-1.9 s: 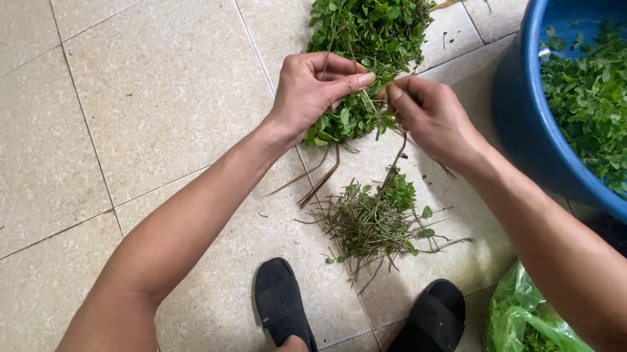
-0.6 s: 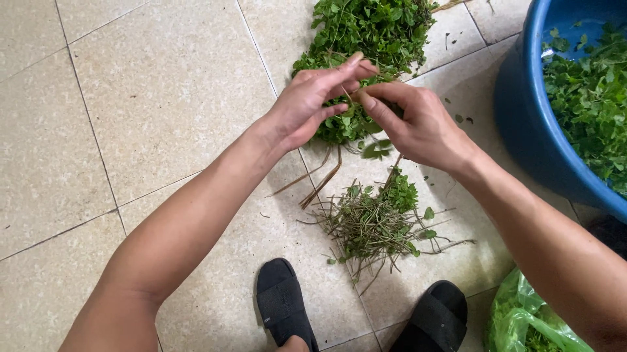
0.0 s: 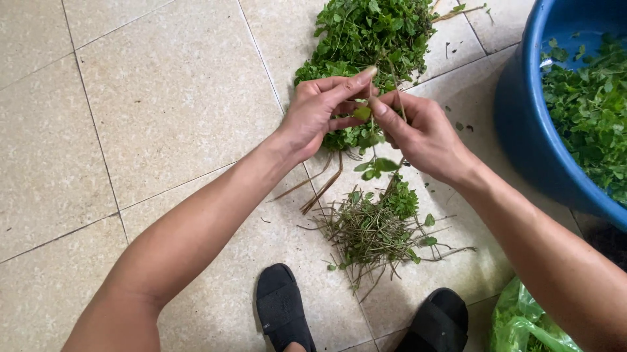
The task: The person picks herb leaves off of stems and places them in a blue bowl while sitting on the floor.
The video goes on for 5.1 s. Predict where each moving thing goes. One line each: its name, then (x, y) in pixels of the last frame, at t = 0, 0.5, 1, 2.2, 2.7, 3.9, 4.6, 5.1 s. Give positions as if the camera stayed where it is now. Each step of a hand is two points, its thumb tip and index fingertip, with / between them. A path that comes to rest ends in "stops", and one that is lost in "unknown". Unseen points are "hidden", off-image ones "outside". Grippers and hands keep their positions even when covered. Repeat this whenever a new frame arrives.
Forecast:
herb sprig: (373, 132) (353, 97) (367, 105) (373, 102) (374, 86) (390, 98) (382, 103) (386, 108)
handful of herb leaves: hidden hidden hidden hidden (393, 118) (415, 117) (422, 115) (416, 115)
left hand: (363, 81)/(368, 94) (355, 68)/(356, 79) (354, 65)/(359, 80) (371, 88)/(367, 80) (372, 78)/(369, 75) (387, 92)/(384, 84) (382, 90)/(378, 85) (382, 83)/(382, 77)
right hand: (375, 106)/(370, 122) (404, 91)/(391, 96) (372, 110)/(372, 119) (389, 102)/(386, 111) (396, 101)/(387, 116) (392, 106)/(388, 108) (396, 105)/(386, 99) (401, 105)/(388, 102)

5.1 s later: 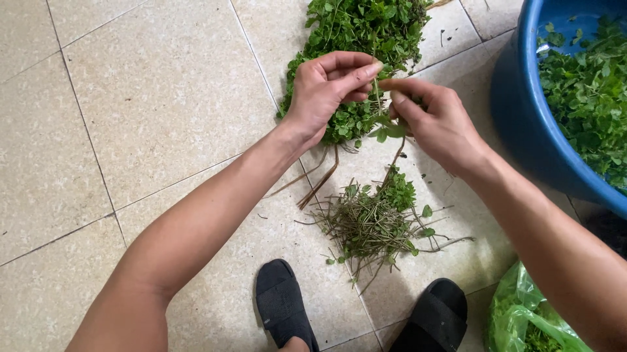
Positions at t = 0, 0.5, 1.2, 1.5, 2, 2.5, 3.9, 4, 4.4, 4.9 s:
herb sprig: (378, 98) (377, 80) hidden hidden hidden hidden hidden hidden hidden hidden
herb sprig: hidden hidden hidden (366, 83) (333, 87) (367, 97) (361, 93) (368, 95) (375, 106) (333, 99)
handful of herb leaves: (409, 104) (396, 119) (429, 129) (427, 129) (420, 123) (428, 95) (424, 100) (419, 98) (407, 107) (432, 112)
left hand: (374, 71)/(373, 65) (362, 59)/(359, 50) (356, 92)/(350, 90) (357, 83)/(353, 84) (322, 98)/(326, 91) (352, 113)/(359, 104) (349, 100)/(351, 97) (358, 105)/(359, 102) (367, 118)/(373, 113) (333, 101)/(334, 97)
right hand: (393, 94)/(380, 91) (393, 95)/(380, 109) (418, 103)/(408, 111) (412, 107)/(397, 113) (400, 108)/(386, 114) (398, 83)/(389, 77) (395, 95)/(380, 89) (389, 87)/(373, 80) (371, 107)/(360, 87) (419, 91)/(407, 107)

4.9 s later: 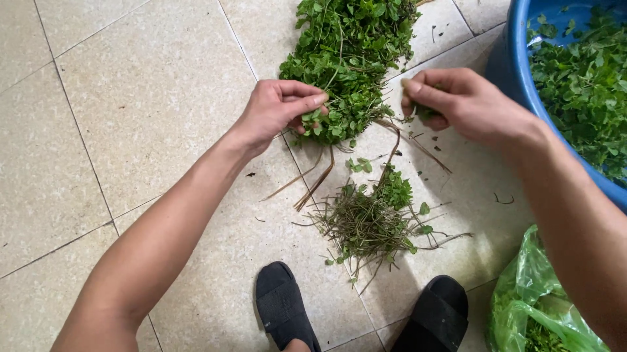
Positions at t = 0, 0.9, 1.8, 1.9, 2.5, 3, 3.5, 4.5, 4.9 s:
herb sprig: (323, 100) (358, 89) (372, 136) (375, 129) (368, 124) (377, 177) hidden hidden hidden
handful of herb leaves: (421, 110) (386, 116) (415, 128) (409, 125) (418, 123) (426, 122) (420, 128) (404, 102) (400, 115)
left hand: (323, 102)/(325, 97) (362, 84)/(363, 79) (365, 146)/(366, 139) (368, 139)/(369, 133) (366, 124)/(364, 129) (379, 172)/(365, 176) (371, 100)/(370, 102) (369, 108)/(373, 109) (374, 89)/(373, 96)
right hand: (407, 89)/(397, 106) (386, 96)/(381, 111) (389, 124)/(385, 131) (383, 119)/(378, 124) (370, 133)/(366, 141) (419, 94)/(418, 114) (405, 108)/(391, 116) (378, 89)/(370, 94) (375, 106)/(376, 117)

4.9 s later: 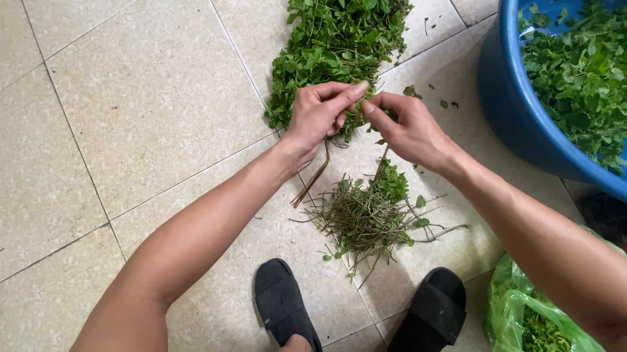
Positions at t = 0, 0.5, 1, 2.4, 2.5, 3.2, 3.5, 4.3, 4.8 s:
herb sprig: (363, 100) (366, 196) hidden hidden hidden hidden hidden hidden hidden
herb sprig: hidden hidden hidden (361, 106) (359, 106) (374, 82) (382, 202) hidden hidden
handful of herb leaves: (390, 115) (415, 111) (407, 123) (405, 107) (395, 109) (397, 104) (414, 101) (414, 106) (396, 108)
left hand: (363, 91)/(363, 97) (366, 183)/(360, 176) (349, 96)/(351, 100) (352, 109)/(355, 79) (353, 107)/(355, 71) (372, 67)/(371, 74) (385, 183)/(369, 185) (359, 82)/(361, 83) (363, 84)/(369, 79)
right hand: (364, 108)/(366, 118) (414, 82)/(412, 104) (400, 95)/(401, 116) (378, 108)/(367, 99) (368, 106)/(354, 95) (380, 87)/(377, 101) (408, 73)/(402, 92) (394, 90)/(384, 102) (374, 92)/(367, 102)

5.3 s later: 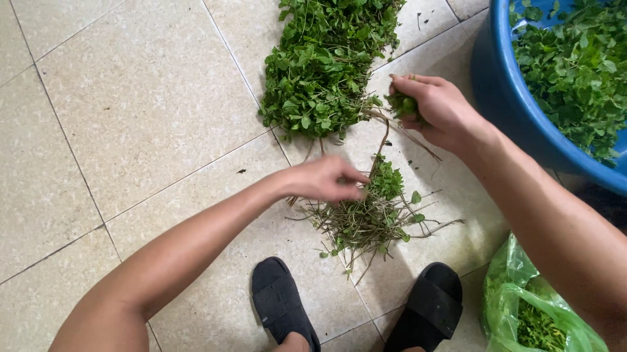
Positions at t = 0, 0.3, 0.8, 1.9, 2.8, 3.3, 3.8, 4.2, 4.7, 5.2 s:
long branching herb sprig: hidden hidden hidden hidden (328, 118) (303, 86) (321, 99) (332, 110) (329, 107) (329, 118)
handful of herb leaves: (403, 104) (401, 110) (404, 112) (399, 114) (400, 119) (397, 101) (377, 96) (377, 107) (411, 69) (381, 92)
left hand: (362, 187)/(360, 175) (338, 107)/(341, 109) (328, 103)/(328, 101) (301, 104)/(299, 100) (329, 116)/(313, 117) (293, 52)/(289, 56) (330, 71)/(319, 76) (339, 81)/(330, 88) (326, 74)/(316, 91) (335, 89)/(324, 101)
right hand: (395, 76)/(392, 92) (390, 88)/(386, 105) (389, 87)/(390, 107) (379, 100)/(374, 111) (379, 103)/(374, 113) (373, 91)/(366, 104) (342, 101)/(344, 98) (351, 94)/(350, 101) (393, 51)/(392, 75) (355, 81)/(355, 86)

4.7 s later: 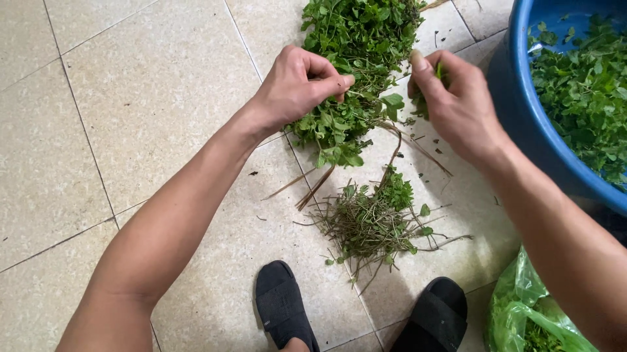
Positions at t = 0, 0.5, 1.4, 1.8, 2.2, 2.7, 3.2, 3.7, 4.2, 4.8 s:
long branching herb sprig: (348, 115) (347, 126) (345, 107) (362, 100) (366, 87) (353, 81) (361, 97) (354, 88) (334, 80) (363, 64)
handful of herb leaves: (431, 84) (401, 104) (412, 99) (400, 109) (399, 109) (398, 109) (405, 100) (405, 117) (538, 54) hidden
left hand: (347, 83)/(336, 99) (355, 99)/(344, 109) (351, 75)/(340, 92) (361, 90)/(359, 60) (358, 86)/(351, 94) (349, 83)/(341, 92) (352, 86)/(341, 99) (344, 73)/(337, 85) (335, 52)/(344, 55) (329, 45)/(356, 43)
right hand: (415, 65)/(411, 89) (377, 92)/(375, 97) (388, 94)/(379, 101) (372, 106)/(370, 115) (381, 97)/(380, 110) (372, 106)/(369, 93) (389, 91)/(385, 96) (376, 111)/(371, 119) (555, 42)/(547, 45) (414, 57)/(408, 56)

